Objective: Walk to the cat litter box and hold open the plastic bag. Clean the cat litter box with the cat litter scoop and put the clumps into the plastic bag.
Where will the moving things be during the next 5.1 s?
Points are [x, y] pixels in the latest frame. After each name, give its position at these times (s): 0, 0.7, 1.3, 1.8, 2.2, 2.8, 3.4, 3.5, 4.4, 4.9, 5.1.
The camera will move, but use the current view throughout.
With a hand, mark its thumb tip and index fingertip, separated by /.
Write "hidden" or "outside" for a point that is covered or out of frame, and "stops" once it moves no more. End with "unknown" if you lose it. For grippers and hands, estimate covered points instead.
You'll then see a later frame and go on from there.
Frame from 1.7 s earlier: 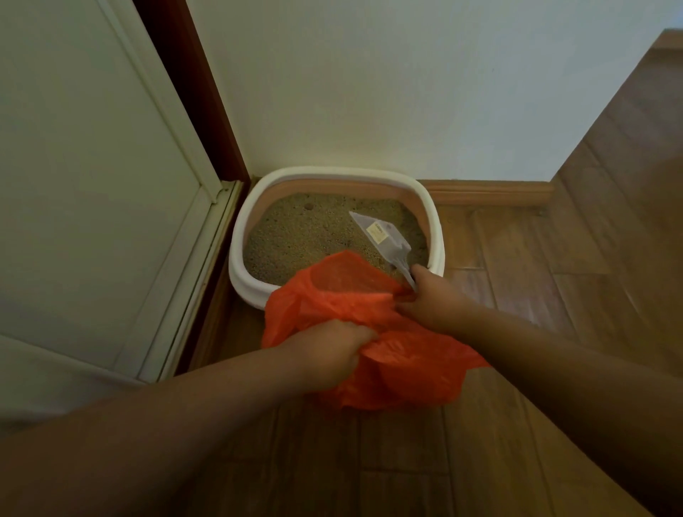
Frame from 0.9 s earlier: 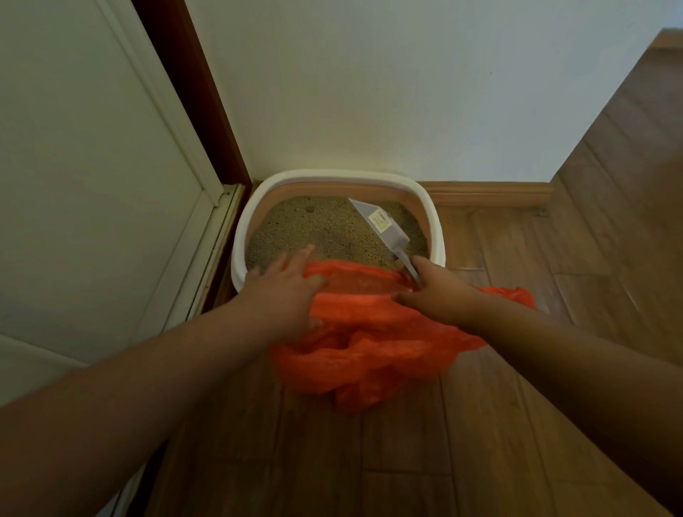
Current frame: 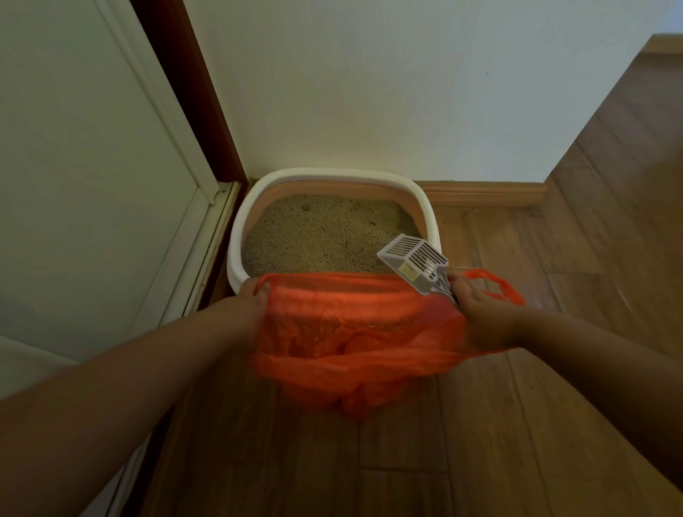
red plastic bag: [361, 339] [388, 340] [378, 326] [388, 338] [387, 342] [390, 343] [391, 346] [390, 346] [390, 344] [385, 347] [384, 346]
gray slotted litter scoop: [423, 269] [391, 245] [338, 197] [379, 231] [412, 237] [412, 245] [404, 255] [406, 248] [396, 261] [396, 251] [390, 250]
left hand: [257, 341]/[269, 269] [301, 311]/[301, 254] [295, 279]/[294, 232] [291, 293]/[300, 259] [288, 301]/[290, 268] [299, 297]/[302, 267] [301, 299]/[304, 268] [300, 298]/[304, 268] [303, 296]/[305, 266] [288, 308]/[295, 279] [290, 306]/[295, 278]
right hand: [446, 349]/[442, 276] [412, 273]/[419, 257] [362, 215]/[368, 197] [403, 231]/[407, 225] [426, 233]/[431, 228] [434, 238]/[431, 230] [421, 249]/[420, 244] [423, 243]/[421, 236] [413, 260]/[415, 251] [417, 245]/[415, 239] [411, 245]/[413, 240]

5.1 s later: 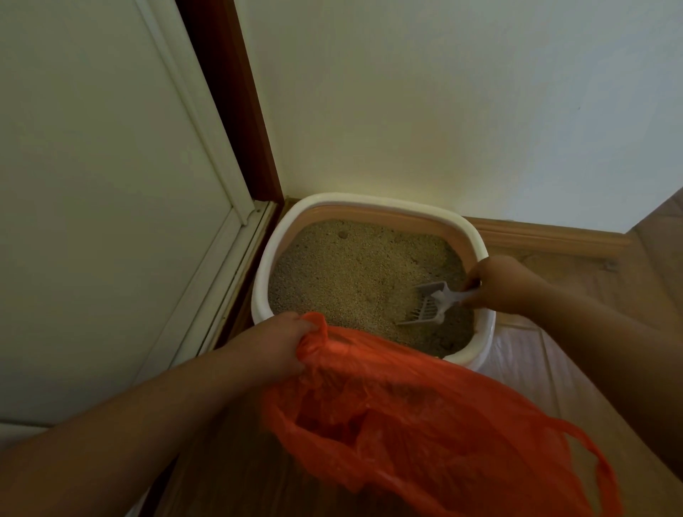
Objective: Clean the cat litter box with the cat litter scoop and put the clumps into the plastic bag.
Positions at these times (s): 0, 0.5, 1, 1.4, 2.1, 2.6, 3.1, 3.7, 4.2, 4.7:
red plastic bag: [422, 429] [421, 425] [386, 403] [389, 394] [372, 379] [349, 375] [415, 406] [426, 417] [422, 406] [425, 406]
gray slotted litter scoop: [435, 302] [404, 305] [355, 291] [370, 269] [359, 246] [339, 235] [384, 256] [400, 260] [387, 334] [382, 344]
left hand: [315, 361]/[324, 325] [315, 358]/[324, 326] [301, 360]/[313, 324] [306, 343]/[312, 304] [298, 330]/[303, 285] [294, 332]/[298, 289] [324, 339]/[330, 286] [313, 353]/[318, 276] [298, 336]/[302, 264] [301, 335]/[305, 264]
right hand: [461, 301]/[464, 293] [428, 308]/[432, 306] [373, 297]/[375, 295] [393, 281]/[396, 273] [376, 252]/[381, 260] [349, 255]/[355, 257] [408, 275]/[419, 272] [432, 284]/[442, 274] [431, 320]/[425, 305] [418, 325]/[406, 318]

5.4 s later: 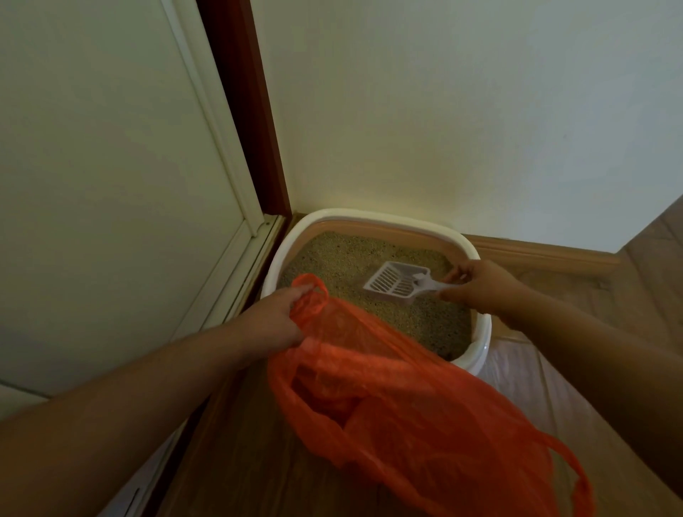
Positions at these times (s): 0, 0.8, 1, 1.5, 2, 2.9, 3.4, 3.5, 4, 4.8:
red plastic bag: [411, 414] [397, 415] [398, 411] [391, 400] [377, 380] [377, 383] [385, 403] [385, 406] [392, 410] [409, 418]
gray slotted litter scoop: [407, 282] [436, 296] [433, 291] [420, 279] [389, 265] [364, 257] [398, 260] [401, 261] [399, 262] [391, 309]
left hand: [305, 336]/[319, 280] [316, 341]/[323, 282] [314, 343]/[324, 284] [315, 341]/[325, 283] [313, 336]/[316, 280] [311, 338]/[312, 281] [324, 343]/[328, 282] [324, 344]/[328, 281] [317, 343]/[325, 280] [310, 338]/[320, 280]
right hand: [438, 295]/[445, 288] [443, 295]/[460, 303] [443, 296]/[455, 300] [433, 283]/[439, 289] [399, 271]/[402, 271] [382, 276]/[387, 274] [422, 281]/[427, 278] [426, 281]/[431, 278] [429, 285]/[432, 278] [438, 301]/[427, 290]

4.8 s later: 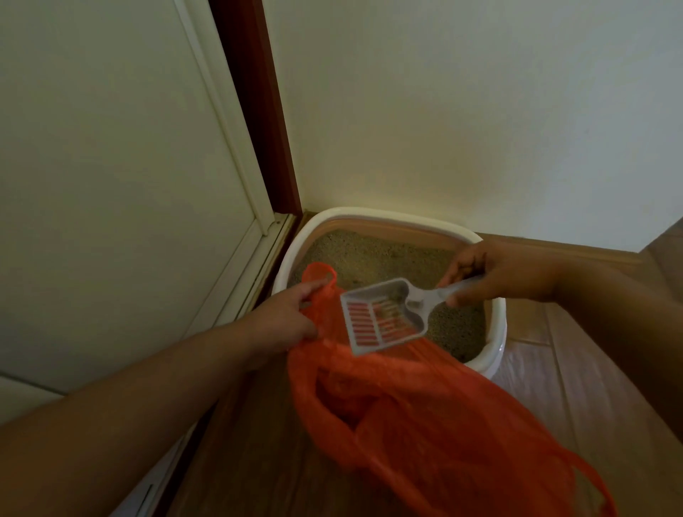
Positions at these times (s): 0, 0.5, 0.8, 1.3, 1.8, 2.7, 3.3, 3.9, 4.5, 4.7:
red plastic bag: [422, 421] [430, 421] [431, 419] [422, 418] [404, 408] [381, 380] [380, 402] [381, 406] [376, 395] [372, 387]
gray slotted litter scoop: [403, 309] [388, 347] [385, 344] [388, 347] [427, 266] [397, 267] [402, 273] [394, 294] [357, 284] [345, 279]
left hand: [321, 338]/[331, 279] [325, 329]/[338, 281] [328, 324]/[342, 289] [317, 323]/[332, 292] [311, 331]/[326, 301] [323, 332]/[334, 304] [329, 343]/[341, 313] [317, 341]/[329, 311] [308, 337]/[322, 316] [304, 335]/[319, 313]
right hand: [452, 302]/[441, 291] [420, 327]/[409, 324] [417, 329]/[409, 326] [425, 322]/[414, 315] [452, 275]/[457, 277] [401, 278]/[408, 281] [423, 287]/[433, 283] [412, 301]/[421, 300] [373, 289]/[381, 291] [356, 284]/[365, 286]

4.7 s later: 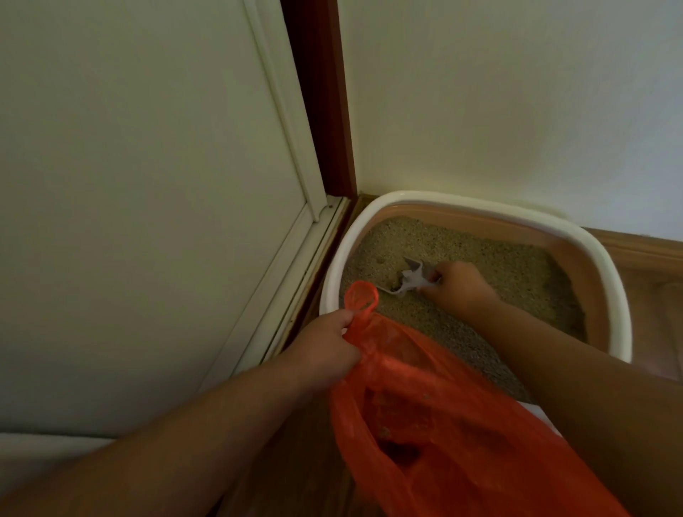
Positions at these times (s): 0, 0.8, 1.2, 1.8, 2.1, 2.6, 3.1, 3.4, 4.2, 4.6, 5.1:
red plastic bag: [448, 432] [453, 436] [467, 457] [477, 472] [486, 477] [513, 469] [514, 481] [520, 480] [502, 463] [494, 466] [462, 481]
gray slotted litter scoop: [408, 279] [419, 257] [461, 260] [495, 277] [497, 275] [486, 295] [480, 362] [471, 382] [460, 365] [474, 349] [498, 318]
left hand: [362, 353]/[382, 327] [363, 358]/[384, 329] [385, 356]/[401, 322] [384, 364]/[404, 307] [389, 378]/[394, 282] [387, 334]/[376, 269] [391, 346]/[403, 310] [394, 342]/[410, 309] [376, 337]/[396, 301] [368, 332]/[381, 314] [371, 384]/[365, 372]
right hand: [422, 286]/[432, 289] [443, 283]/[450, 275] [497, 292]/[503, 281] [538, 311]/[546, 297] [541, 312]/[551, 295] [554, 326]/[543, 302] [542, 360]/[525, 342] [524, 372]/[506, 354] [508, 353]/[495, 338] [528, 345]/[518, 324] [533, 324]/[535, 313]

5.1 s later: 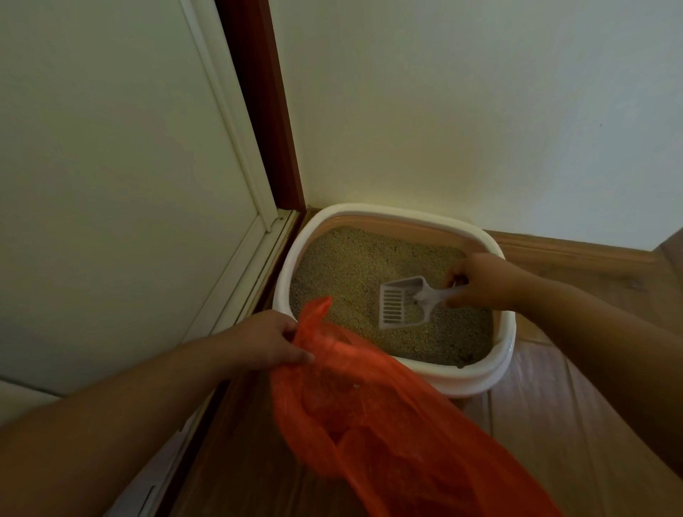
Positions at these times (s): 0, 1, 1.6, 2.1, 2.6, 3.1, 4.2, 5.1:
red plastic bag: [390, 426] [380, 423] [379, 432] [369, 431] [371, 426] [381, 423] [377, 425] [369, 423]
gray slotted litter scoop: [418, 300] [425, 319] [433, 321] [449, 326] [459, 310] [477, 301] [458, 338] [375, 330]
left hand: [315, 358]/[311, 350] [316, 339]/[322, 302] [311, 351]/[320, 353] [300, 342]/[336, 323] [310, 337]/[340, 331] [320, 335]/[356, 325] [322, 342]/[357, 333] [298, 339]/[326, 335]
right hand: [443, 302]/[445, 293] [451, 315]/[449, 307] [460, 317]/[456, 307] [474, 320]/[469, 311] [489, 303]/[481, 292] [507, 274]/[485, 271] [479, 335]/[469, 323] [392, 335]/[390, 325]

